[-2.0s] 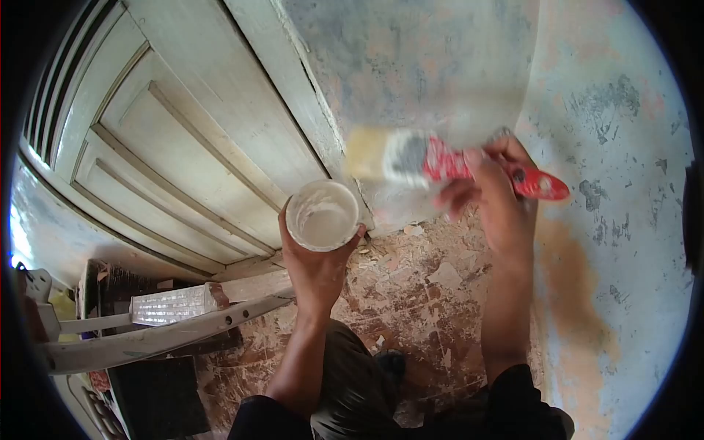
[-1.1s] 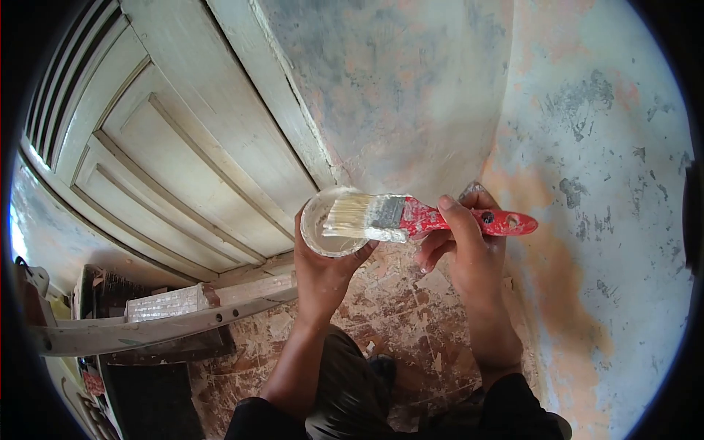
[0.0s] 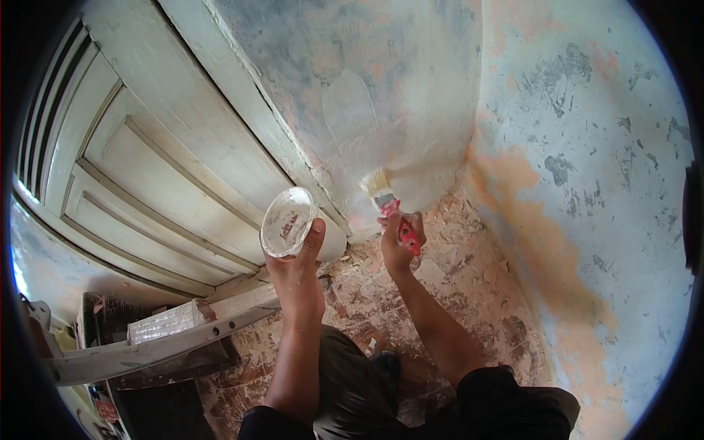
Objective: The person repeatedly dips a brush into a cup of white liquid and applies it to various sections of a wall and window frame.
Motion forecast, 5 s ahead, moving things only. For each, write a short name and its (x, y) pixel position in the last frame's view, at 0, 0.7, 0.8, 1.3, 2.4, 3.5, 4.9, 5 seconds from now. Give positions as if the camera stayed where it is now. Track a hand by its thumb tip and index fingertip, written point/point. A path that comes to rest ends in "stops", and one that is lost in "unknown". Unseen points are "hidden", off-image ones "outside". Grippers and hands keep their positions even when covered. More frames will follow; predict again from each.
red-handled paintbrush: (389, 206) (365, 191) (370, 240) (330, 122) (366, 228) (374, 192) (386, 218) (389, 233)
plastic cup of white paint: (299, 228) (260, 241) (266, 239) (260, 235) (262, 237) (275, 243) (291, 233) (297, 234)
left hand: (316, 224)/(296, 211) (277, 234)/(257, 220) (284, 232)/(263, 218) (275, 226)/(261, 217) (276, 227)/(264, 216) (281, 233)/(266, 223) (298, 226)/(281, 215) (306, 229)/(289, 219)
right hand: (395, 214)/(396, 220) (372, 195)/(374, 199) (373, 237)/(373, 242) (336, 123)/(342, 127) (368, 249)/(368, 244) (389, 177)/(392, 185) (388, 219)/(389, 222) (391, 233)/(394, 234)

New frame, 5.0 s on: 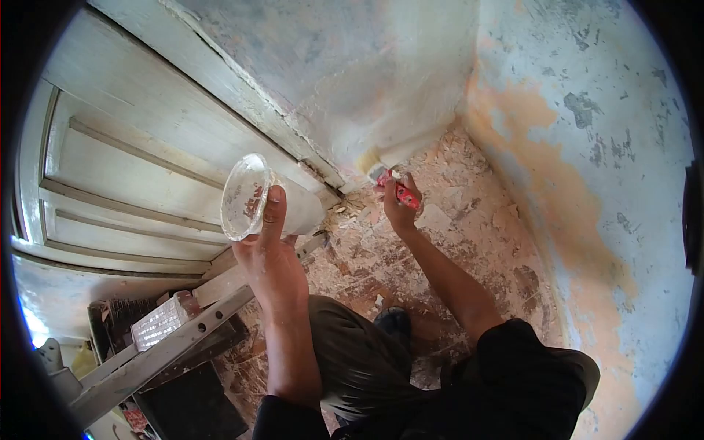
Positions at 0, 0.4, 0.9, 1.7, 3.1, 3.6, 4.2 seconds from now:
red-handled paintbrush: (386, 179) (382, 38) (418, 125) outside (462, 149) (439, 118) (451, 117)
plastic cup of white paint: (268, 201) (275, 201) (280, 210) (285, 210) (298, 218) (291, 218) (285, 219)
left hand: (274, 195)/(258, 183) (289, 192)/(271, 178) (289, 202)/(264, 185) (294, 206)/(266, 186) (308, 220)/(277, 189) (311, 218)/(279, 190) (299, 219)/(267, 190)
right hand: (388, 180)/(391, 181) (395, 9)/(401, 21) (425, 127)/(423, 129) outside (497, 129)/(468, 150) (451, 97)/(444, 107) (463, 121)/(461, 126)

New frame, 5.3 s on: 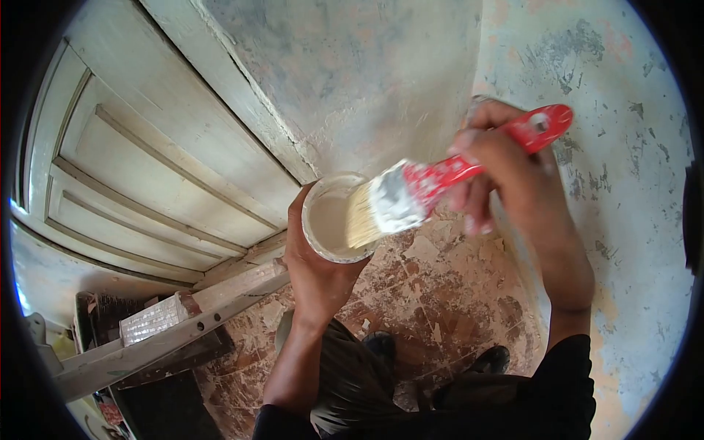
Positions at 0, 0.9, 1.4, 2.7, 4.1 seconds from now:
red-handled paintbrush: (427, 183) (430, 176) (475, 88) (466, 167) (512, 62)
plastic cup of white paint: (341, 218) (343, 216) (325, 217) (328, 218) (332, 218)
left hand: (376, 236)/(321, 184) (385, 232)/(333, 192) (370, 233)/(319, 198) (372, 235)/(321, 197) (367, 233)/(327, 198)
right hand: (463, 131)/(464, 151) (483, 130)/(464, 165) (493, 102)/(487, 101) (470, 164)/(472, 170) (525, 76)/(528, 87)

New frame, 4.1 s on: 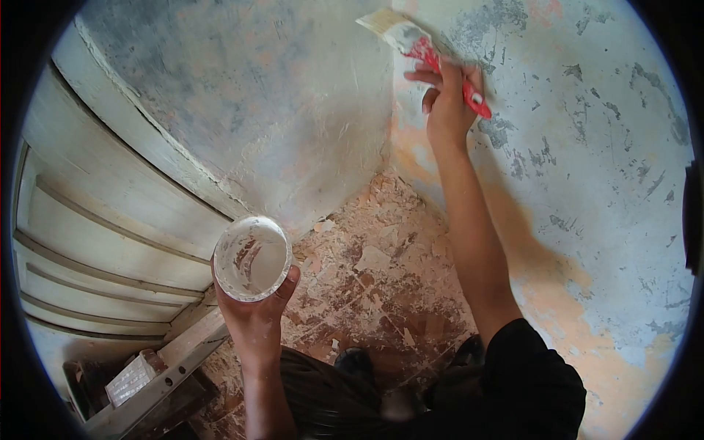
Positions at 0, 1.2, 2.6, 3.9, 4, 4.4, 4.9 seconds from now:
red-handled paintbrush: (422, 53) (392, 173) (398, 196) (400, 60) (395, 103) (389, 184) (407, 80)
plastic cup of white paint: (253, 258) (253, 257) (253, 269) (246, 272) (242, 273) (256, 262) (257, 260)
left hand: (290, 268)/(246, 238) (294, 268)/(244, 237) (295, 279)/(241, 244) (276, 280)/(235, 250) (270, 280)/(230, 249) (291, 273)/(248, 239) (291, 268)/(248, 238)
right hand: (439, 64)/(445, 75) (389, 171)/(391, 170) (404, 203)/(403, 198) (406, 78)/(400, 84) (397, 119)/(393, 117) (388, 187)/(391, 198) (415, 95)/(409, 111)

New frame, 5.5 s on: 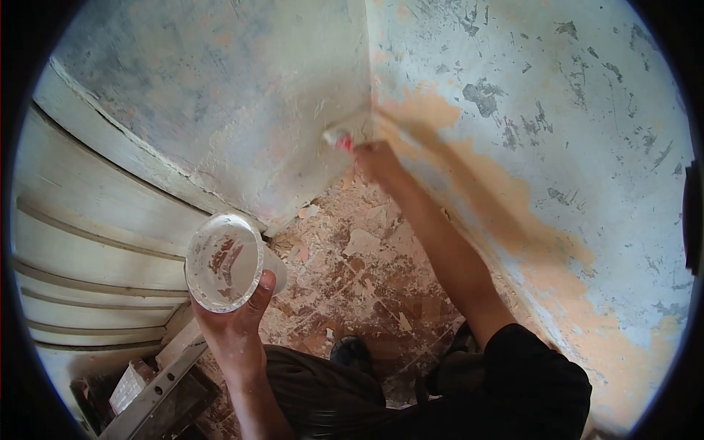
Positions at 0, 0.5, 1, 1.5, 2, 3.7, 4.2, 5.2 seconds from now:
red-handled paintbrush: (345, 143) (340, 169) (367, 105) (333, 196) (384, 88) hidden (335, 227) (333, 185)
plastic cup of white paint: (231, 264) (218, 278) (228, 272) (232, 269) (233, 270) hidden (233, 287) (229, 297)
left hand: (267, 273)/(222, 236) (243, 286)/(200, 250) (245, 278)/(207, 248) (252, 275)/(211, 242) (254, 276)/(214, 246) unknown
right hand: (352, 149)/(353, 159) (343, 178)/(338, 183) (377, 114)/(374, 129) (340, 199)/(341, 209) (386, 107)/(379, 127) unknown

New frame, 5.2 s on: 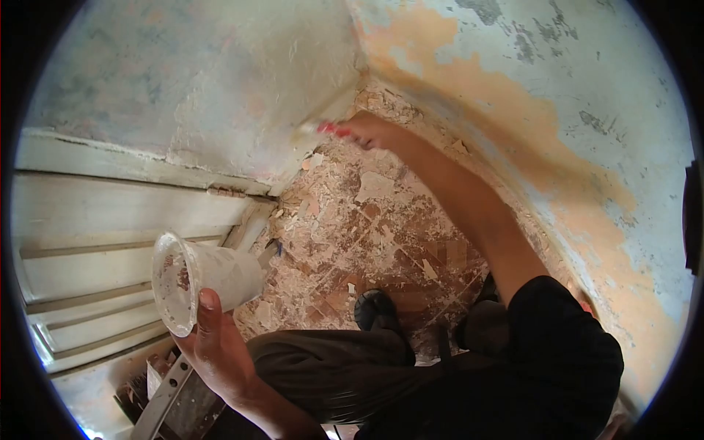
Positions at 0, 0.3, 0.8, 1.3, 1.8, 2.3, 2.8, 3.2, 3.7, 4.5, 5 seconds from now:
red-handled paintbrush: (328, 129) (356, 96) (277, 186) (261, 158) (285, 192) (287, 181) (301, 144) (310, 130) (278, 114) (322, 82) (370, 121)
plastic cup of white paint: (206, 280) (213, 262) (196, 259) (178, 270) (187, 253) (184, 257) (169, 265) (185, 259) (200, 248) (204, 263) (202, 269)
left hand: (196, 292)/(171, 263) (207, 271)/(182, 241) (191, 262)/(174, 235) (169, 269)/(157, 248) (186, 253)/(170, 230) (177, 256)/(163, 235) (174, 260)/(149, 244) (193, 265)/(164, 240) (217, 252)/(181, 223) (212, 273)/(181, 240) (205, 278)/(173, 248)
right hand: (331, 129)/(338, 142) (350, 115)/(349, 134) (281, 194)/(293, 200) (270, 181)/(283, 187) (291, 197)/(303, 212) (293, 183)/(299, 198) (310, 142)/(312, 158) (313, 151)/(317, 157) (292, 114)/(300, 133) (336, 86)/(334, 105) (376, 125)/(382, 131)

